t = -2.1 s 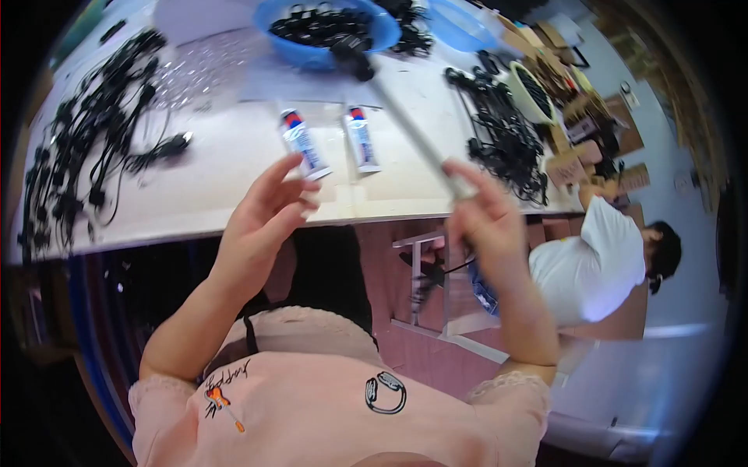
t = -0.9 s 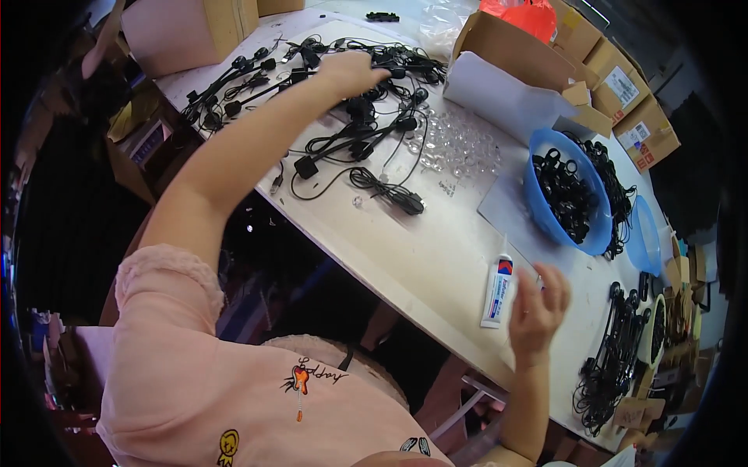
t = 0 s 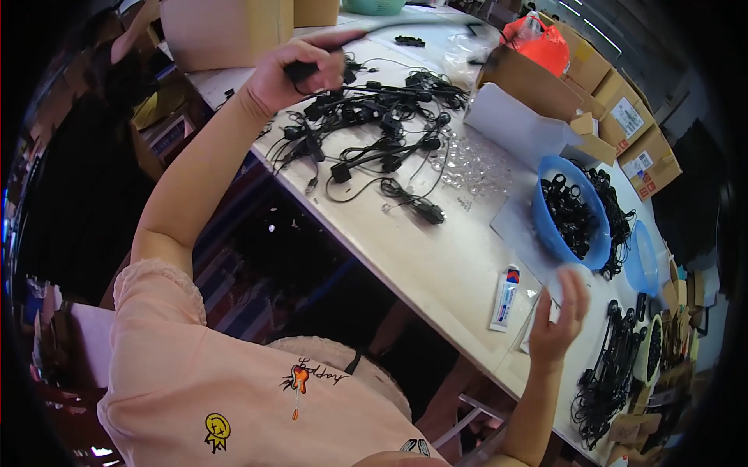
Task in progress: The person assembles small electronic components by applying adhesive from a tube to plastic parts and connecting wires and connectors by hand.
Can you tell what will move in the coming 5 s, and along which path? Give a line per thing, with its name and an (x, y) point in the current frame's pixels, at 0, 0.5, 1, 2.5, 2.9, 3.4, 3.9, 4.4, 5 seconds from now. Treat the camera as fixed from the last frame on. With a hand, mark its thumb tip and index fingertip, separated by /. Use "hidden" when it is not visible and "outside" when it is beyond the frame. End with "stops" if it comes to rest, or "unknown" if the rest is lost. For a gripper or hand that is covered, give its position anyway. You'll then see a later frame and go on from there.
black gooseneck LED lamp: (380, 25) (423, 281) (390, 312) (400, 345) (387, 347) (386, 343) (384, 357) (397, 362) (418, 329)
left hand: (318, 55)/(365, 43) (368, 245)/(419, 184) (322, 201)/(383, 208) (402, 360)/(419, 338) (387, 368)/(408, 340) (373, 328)/(388, 316) (375, 346)/(369, 350) (385, 348)/(381, 348) (389, 327)/(384, 327)
right hand: (550, 290)/(561, 272) (430, 355)/(432, 352) (390, 359)/(393, 358) (418, 329)/(418, 323) (399, 330)/(406, 320) (405, 336)/(410, 334) (400, 356)/(407, 350) (412, 355)/(406, 356) (397, 361)/(426, 340)

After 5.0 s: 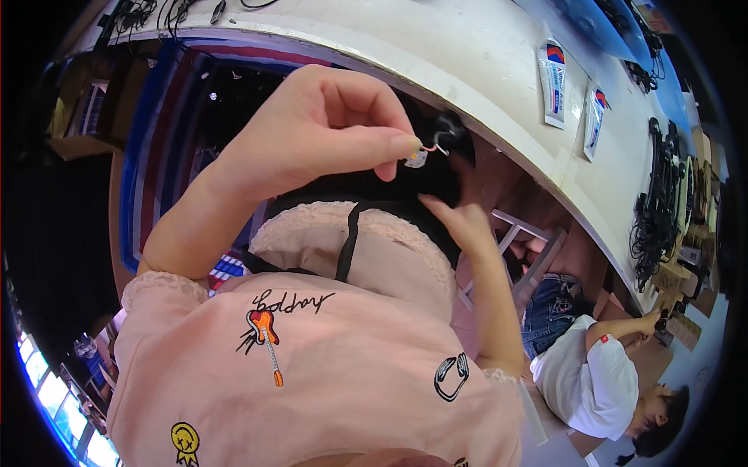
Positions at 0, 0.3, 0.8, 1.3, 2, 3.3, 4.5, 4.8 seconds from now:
black gooseneck LED lamp: (444, 146) (384, 149) (315, 104) (318, 123) (326, 78) hidden hidden hidden
left hand: (408, 150)/(400, 154) (352, 112)/(352, 113) (244, 26)/(258, 32) (200, 50)/(219, 47) (255, 102)/(302, 85) (353, 104)/(361, 56) (362, 106)/(358, 64) (364, 112)/(374, 62)
right hand: (424, 195)/(452, 160) (399, 191)/(394, 178) (375, 202)/(368, 177) (341, 183)/(339, 156) (383, 191)/(367, 200) unknown

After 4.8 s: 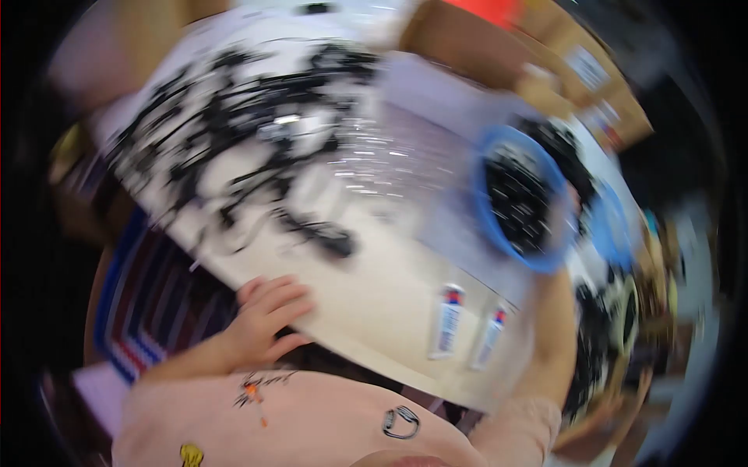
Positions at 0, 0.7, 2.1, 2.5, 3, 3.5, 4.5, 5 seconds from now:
black gooseneck LED lamp: hidden (163, 105) (74, 94) (278, 307) (297, 396) (305, 386) (328, 394) (309, 403)
left hand: (301, 341)/(310, 307) (170, 93)/(173, 83) (87, 140)/(133, 156) (337, 390)/(345, 383) (185, 326)/(223, 342) (212, 361)/(249, 337) (337, 399)/(349, 379) (307, 380)/(306, 379)
right hand: (545, 198)/(564, 185) (430, 396)/(416, 392) (363, 379)/(363, 361) (316, 396)/(339, 349) (347, 412)/(346, 413) (347, 395)/(347, 391) (339, 390)/(337, 377) (335, 388)/(337, 385)

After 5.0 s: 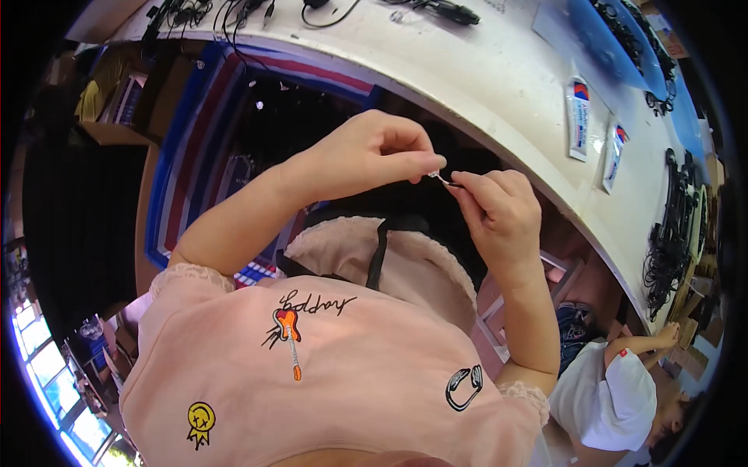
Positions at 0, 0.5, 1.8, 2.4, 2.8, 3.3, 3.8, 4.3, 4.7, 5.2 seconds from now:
black gooseneck LED lamp: (427, 210) (430, 215) (451, 225) (455, 222) (469, 203) (477, 202) (478, 199) (476, 206) (469, 180) (454, 152)
left hand: (430, 165)/(425, 171) (431, 177)/(430, 179) (438, 207)/(438, 200) (446, 214)/(443, 213) (455, 201)/(452, 203) (458, 199)/(456, 203) (461, 190)/(461, 195) (468, 238)/(485, 186) (490, 205)/(486, 194) (487, 179)/(474, 170)
right hand: (460, 189)/(464, 181) (460, 205)/(459, 195) (474, 217)/(468, 217) (472, 211)/(464, 210) (470, 211)/(474, 197) (474, 208)/(481, 201) (474, 207)/(476, 198) (510, 186)/(508, 177) (480, 251)/(474, 244) (569, 91)/(582, 110)

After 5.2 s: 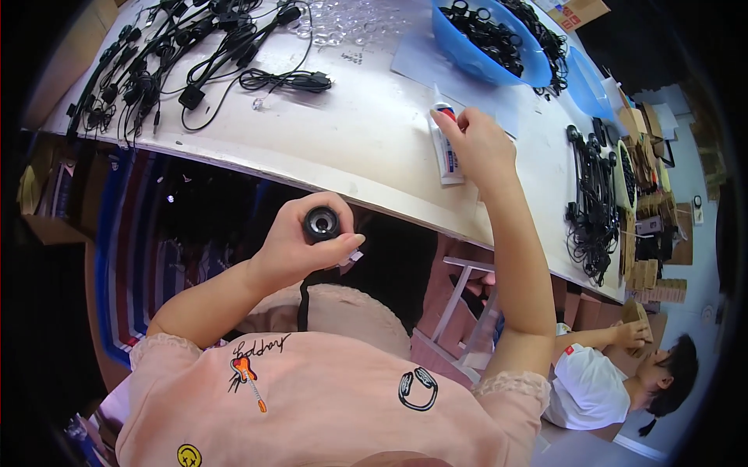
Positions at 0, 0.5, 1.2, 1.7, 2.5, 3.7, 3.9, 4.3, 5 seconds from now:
black gooseneck LED lamp: (321, 224) (325, 238) (343, 265) (345, 258) (351, 240) (363, 237) (358, 252) (353, 262) (352, 262)
white, blue and red glue tube: (446, 145) (396, 284) (387, 315) (395, 303) (452, 144) (444, 129) stops
left hand: (357, 239)/(344, 234) (349, 259)/(338, 248) (350, 288)/(347, 273) (350, 278)/(352, 263) (371, 276)/(363, 252) (352, 267)/(373, 218) (342, 282)/(369, 245) (336, 271)/(349, 274) (333, 279)/(356, 274)
right hand: (442, 117)/(463, 128) (388, 260)/(396, 271) (369, 298)/(383, 307) (373, 276)/(377, 290) (450, 111)/(448, 129) (328, 263)/(322, 253) (330, 265)/(323, 259) (339, 270)/(333, 267) (338, 270)/(333, 268)

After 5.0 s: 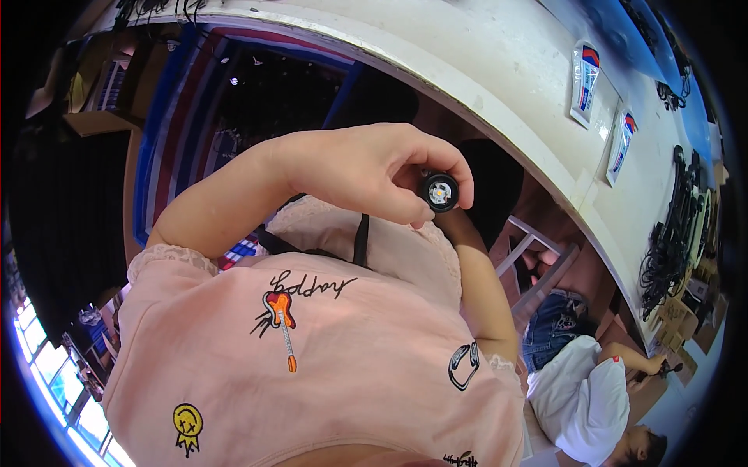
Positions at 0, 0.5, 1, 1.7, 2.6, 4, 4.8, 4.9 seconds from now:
black gooseneck LED lamp: (438, 193) (437, 195) (455, 199) (433, 210) (456, 179) (452, 112) (471, 142) (469, 140)
small clear plastic lens: hidden hidden hidden hidden hidden (513, 61) (481, 144) (478, 141)
left hand: (428, 209)/(455, 212) (432, 202)/(447, 214) (430, 222)/(466, 200) (416, 216)/(442, 221) (441, 210)/(468, 174) (443, 125)/(477, 118) (466, 168)/(492, 143) (460, 173)/(489, 143)
right hand: (412, 196)/(407, 192) (420, 189)/(411, 188) (447, 223)/(439, 214) (432, 188)/(427, 179) (435, 207)/(437, 193) (518, 69)/(521, 54) (660, 66)/(659, 52) (655, 57)/(657, 55)

